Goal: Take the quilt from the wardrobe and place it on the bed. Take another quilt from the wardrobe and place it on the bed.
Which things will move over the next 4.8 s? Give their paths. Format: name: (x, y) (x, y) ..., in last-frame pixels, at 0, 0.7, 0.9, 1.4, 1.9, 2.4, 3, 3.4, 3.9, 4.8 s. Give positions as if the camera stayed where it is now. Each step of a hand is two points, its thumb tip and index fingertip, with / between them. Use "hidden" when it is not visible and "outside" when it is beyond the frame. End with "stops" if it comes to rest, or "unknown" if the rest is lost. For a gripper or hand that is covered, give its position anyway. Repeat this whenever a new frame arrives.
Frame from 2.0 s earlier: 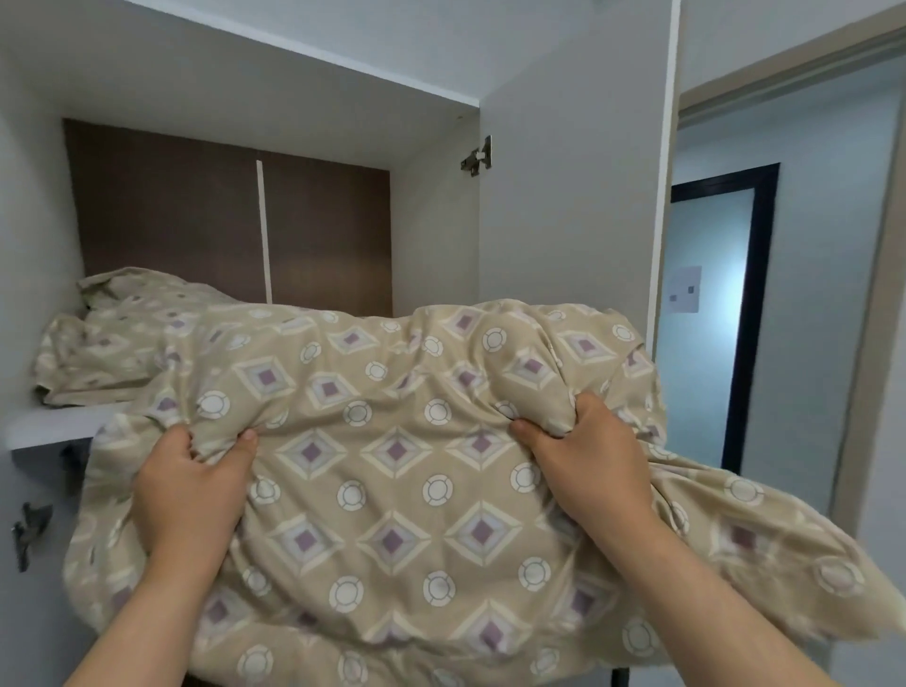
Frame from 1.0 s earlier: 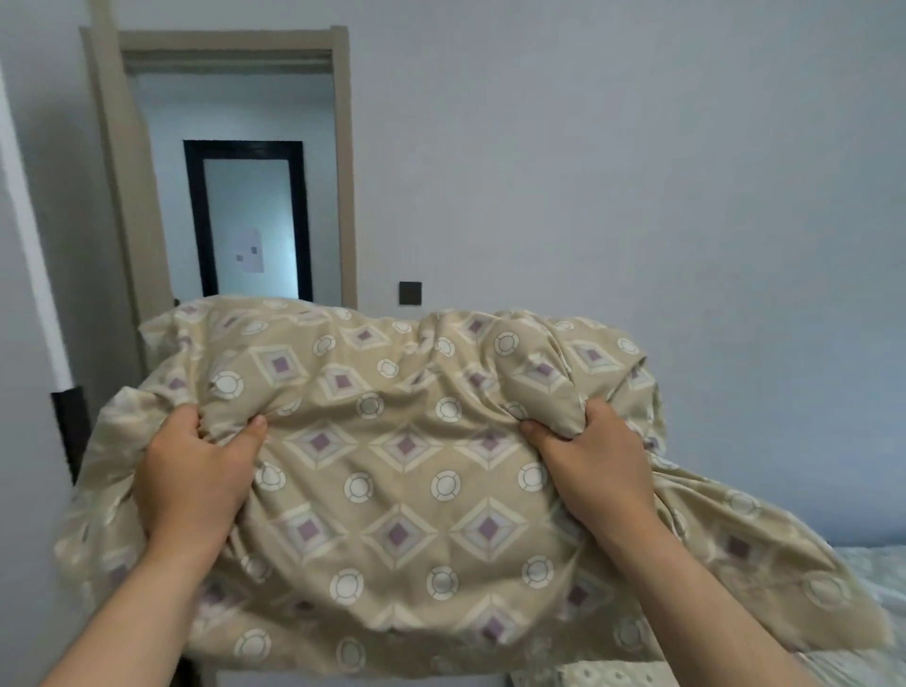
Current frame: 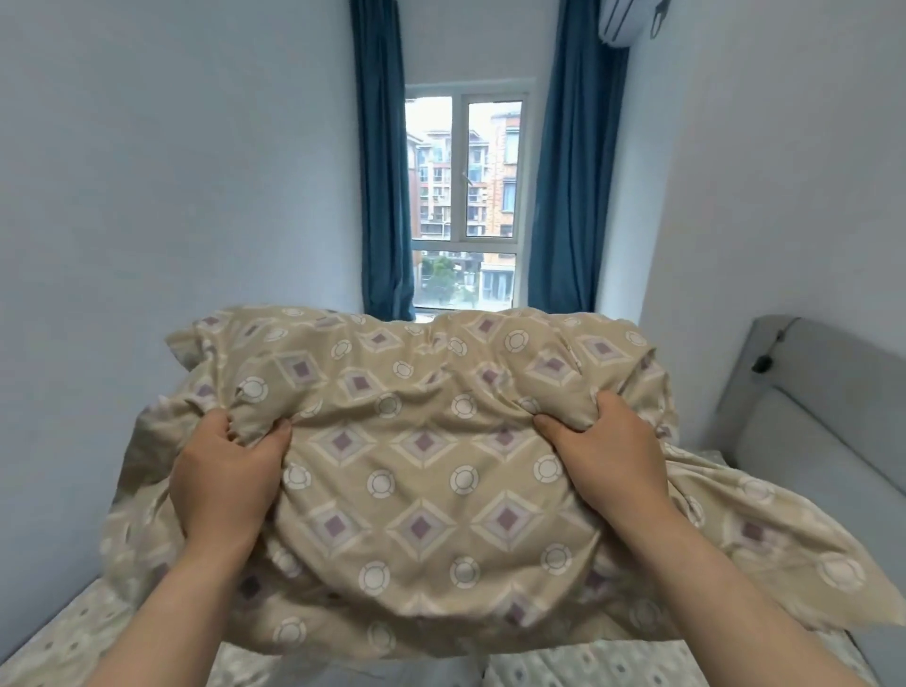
beige diamond-patterned pillow-like quilt: (422, 482) (780, 570) (750, 625) outside outside (691, 654) hidden hidden hidden hidden
left hand: (282, 413)/(256, 438) (614, 513)/(599, 522) (613, 574)/(603, 584) outside outside (601, 497)/(573, 485) (636, 305)/(601, 279) (595, 406)/(542, 351) unknown
right hand: (533, 406)/(571, 410) (831, 543)/(871, 562) (810, 606)/(845, 626) outside outside (708, 510)/(717, 501) (733, 311)/(722, 280) (687, 370)/(657, 318) unknown

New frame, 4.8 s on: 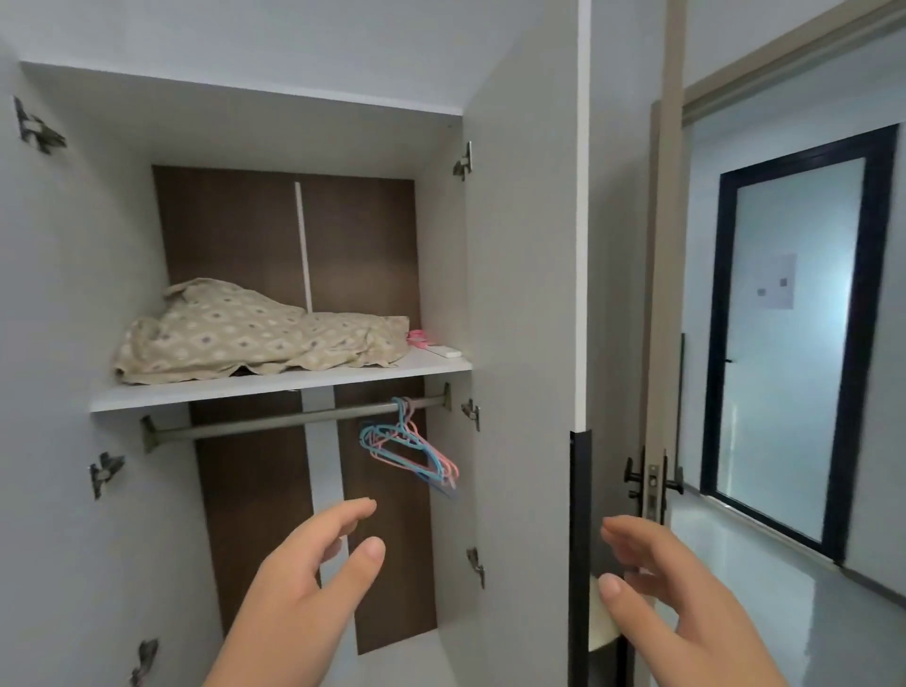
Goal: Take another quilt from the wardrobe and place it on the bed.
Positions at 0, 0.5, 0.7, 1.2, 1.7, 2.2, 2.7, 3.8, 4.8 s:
beige diamond-patterned pillow-like quilt: (262, 337) (262, 337) (262, 337) (262, 337) (262, 337) (262, 337) (278, 342) (280, 294) (274, 353)
left hand: (379, 540)/(379, 501) (256, 525)/(254, 480) (227, 488)/(225, 452) (231, 381)/(227, 369) (245, 297)/(233, 290) (245, 296)/(213, 299) (249, 312)/(209, 317) (221, 258)/(200, 269) (246, 320)/(223, 333)
right hand: (588, 583)/(590, 529) (448, 514)/(452, 475) (404, 478)/(401, 447) (334, 389)/(338, 367) (334, 310)/(350, 302) (333, 304)/(352, 316) (332, 325)/(353, 335) (342, 263)/(360, 271) (373, 314)/(397, 326)

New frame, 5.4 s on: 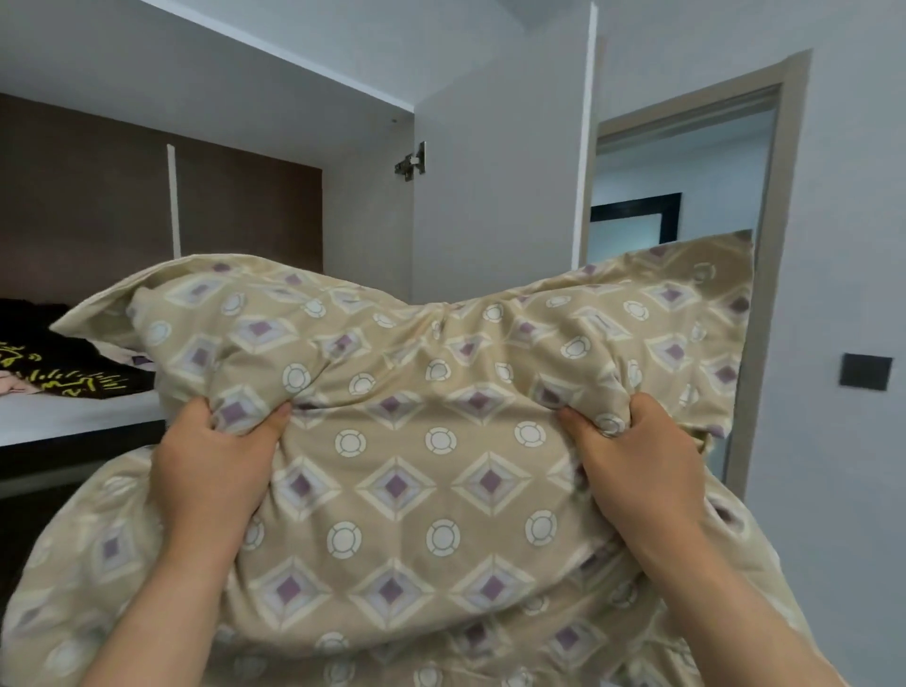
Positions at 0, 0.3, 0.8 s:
beige diamond-patterned pillow-like quilt: (418, 489) (705, 583) outside
left hand: (290, 399)/(242, 427) (528, 430)/(477, 445) outside
right hand: (563, 397)/(604, 429) outside unknown

